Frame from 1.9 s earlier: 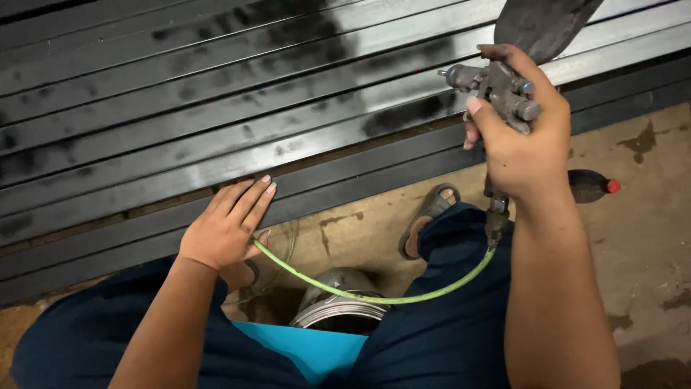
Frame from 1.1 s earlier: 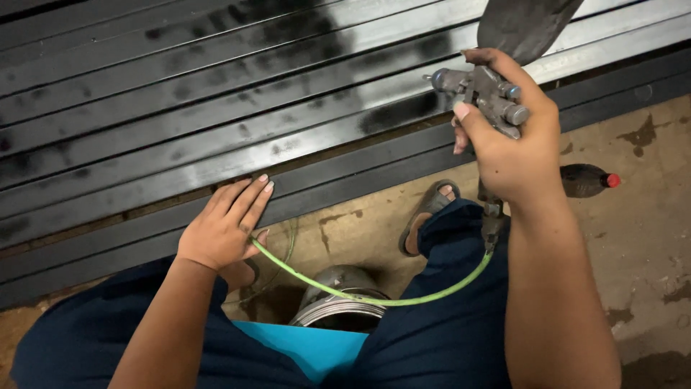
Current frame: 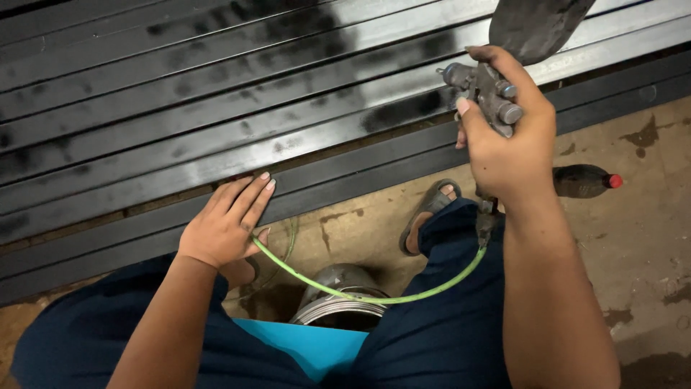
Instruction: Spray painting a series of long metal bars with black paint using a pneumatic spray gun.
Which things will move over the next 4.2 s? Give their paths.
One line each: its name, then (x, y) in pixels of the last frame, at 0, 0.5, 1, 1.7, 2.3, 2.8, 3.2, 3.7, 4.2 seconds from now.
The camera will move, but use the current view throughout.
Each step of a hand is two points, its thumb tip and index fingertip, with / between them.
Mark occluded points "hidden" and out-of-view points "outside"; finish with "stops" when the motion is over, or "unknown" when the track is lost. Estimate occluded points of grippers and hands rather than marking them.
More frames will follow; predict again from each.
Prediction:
grey pneumatic spray gun with paint cup: (490, 89) (472, 93) (478, 90) (491, 84) (473, 81) (455, 88) (455, 90) (439, 98) (456, 91)
right hand: (465, 99)/(467, 55) (446, 104)/(446, 60) (453, 100)/(454, 58) (466, 91)/(469, 48) (450, 91)/(451, 49) (429, 101)/(428, 57) (432, 99)/(429, 58) (419, 107)/(412, 66) (433, 102)/(430, 59)

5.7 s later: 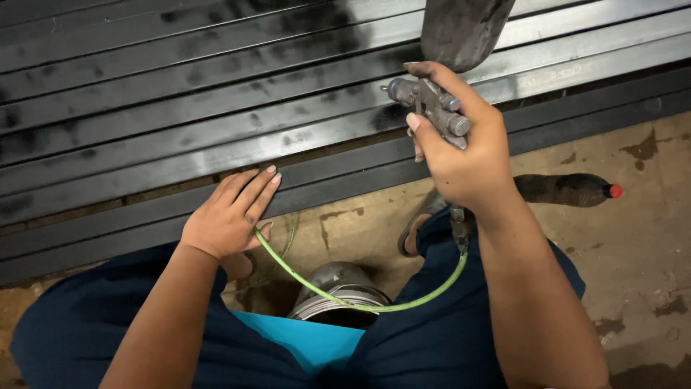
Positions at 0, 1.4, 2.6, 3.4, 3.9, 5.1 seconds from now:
grey pneumatic spray gun with paint cup: (435, 104) (519, 77) (523, 83) (556, 109) (541, 109) (496, 115)
green air hose: (363, 308) (375, 290) (381, 292) (380, 309) (383, 311) (376, 315)
right hand: (413, 114)/(406, 72) (486, 86)/(497, 41) (495, 91)/(501, 50) (528, 110)/(544, 79) (509, 118)/(519, 75) (471, 127)/(471, 84)

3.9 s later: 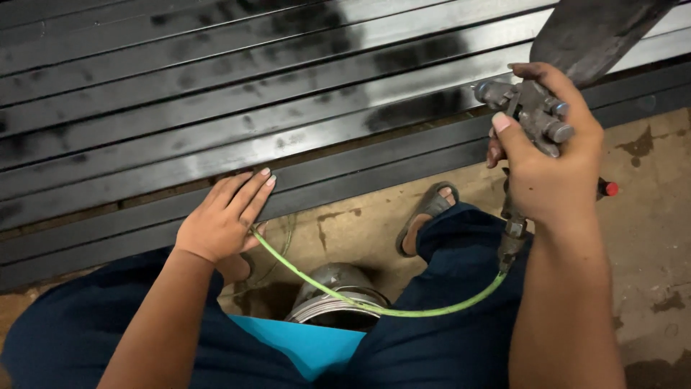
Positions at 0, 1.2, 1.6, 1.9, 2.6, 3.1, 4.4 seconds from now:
grey pneumatic spray gun with paint cup: (534, 107) (489, 113) (459, 121) (444, 123) (472, 110) (454, 110) (514, 95)
green air hose: (380, 311) (374, 316) (369, 319) (364, 319) (369, 311) (366, 313) (375, 305)
right hand: (502, 116)/(511, 73) (464, 126)/(463, 82) (438, 134)/(432, 91) (422, 136)/(416, 92) (449, 122)/(447, 78) (432, 123)/(427, 79) (484, 107)/(491, 64)

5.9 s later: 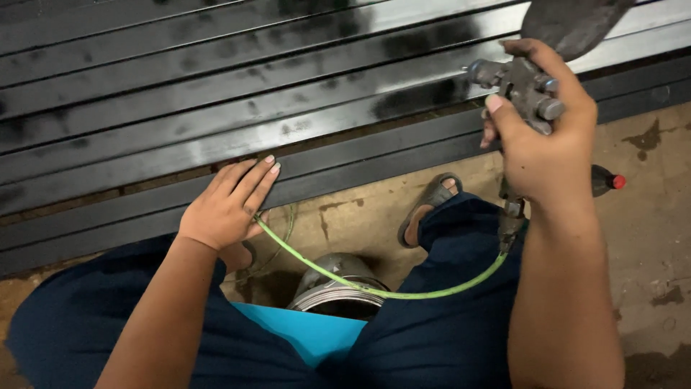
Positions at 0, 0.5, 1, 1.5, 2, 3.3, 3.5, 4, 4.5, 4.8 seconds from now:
grey pneumatic spray gun with paint cup: (525, 85) (517, 87) (520, 86) (474, 100) (483, 96) (446, 99) (454, 97) (466, 95) (465, 89) (520, 65)
green air hose: (378, 293) (379, 296) (380, 295) (371, 302) (371, 302) (364, 313) (364, 310) (368, 307) (364, 305) (369, 283)
right hand: (494, 96)/(501, 53) (487, 99)/(492, 56) (491, 98)/(496, 54) (453, 113)/(451, 67) (457, 109)/(461, 63) (422, 114)/(418, 67) (431, 110)/(426, 64) (441, 108)/(440, 60) (442, 104)/(440, 56) (500, 62)/(504, 30)

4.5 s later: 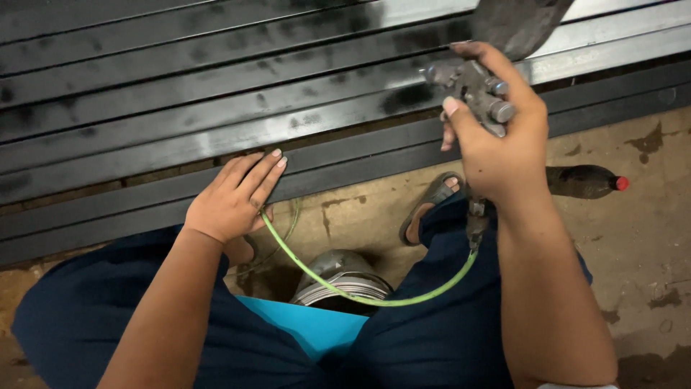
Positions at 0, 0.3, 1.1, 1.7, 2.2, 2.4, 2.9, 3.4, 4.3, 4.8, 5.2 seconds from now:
grey pneumatic spray gun with paint cup: (477, 86) (533, 63) (566, 42) (503, 53) (568, 63) (590, 70) (480, 128) (460, 128) (572, 50) (596, 41) (572, 39)
green air hose: (367, 301) (372, 280) (375, 272) (372, 283) (379, 279) (382, 275) (406, 307) (406, 325) (468, 324) (485, 324) (487, 331)
left hand: (268, 198)/(283, 163) (265, 203)/(282, 164) (270, 202)/(282, 165) (272, 201)/(282, 165) (271, 209)/(283, 166) (269, 222)/(284, 165) (443, 85)/outside (482, 98)/outside (362, 279)/(367, 248) (364, 281)/(372, 249) (365, 282)/(373, 251)
right hand: (453, 101)/(453, 53) (513, 60)/(519, 28) (537, 45)/(552, 1) (474, 64)/(480, 16) (537, 67)/(555, 23) (552, 76)/(579, 29) (450, 160)/(439, 123) (421, 161)/(407, 127) (532, 62)/(516, 24) (552, 59)/(539, 19) (535, 61)/(518, 15)

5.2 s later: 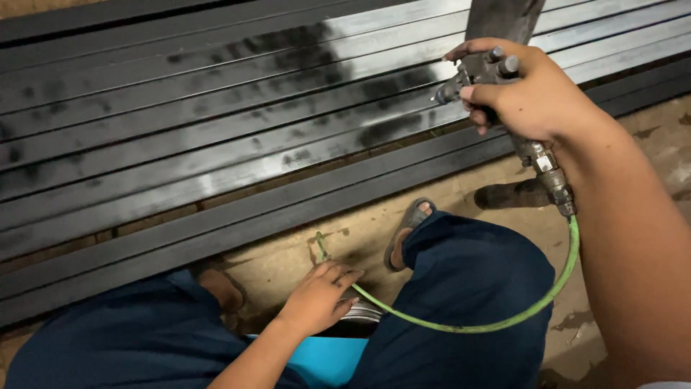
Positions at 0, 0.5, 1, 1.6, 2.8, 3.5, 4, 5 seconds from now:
grey pneumatic spray gun with paint cup: (488, 73) (503, 67) (470, 70) (433, 75) (433, 73) (461, 66) (502, 57) (448, 70)
green air hose: (475, 330) (486, 324) (485, 329) (480, 333) (482, 330) (486, 324) (493, 314) (484, 331)
right hand: (466, 91)/(449, 60) (483, 83)/(468, 58) (454, 88)/(431, 62) (414, 94)/(387, 68) (417, 94)/(391, 67) (443, 85)/(423, 61) (483, 73)/(468, 52) (431, 90)/(411, 63)

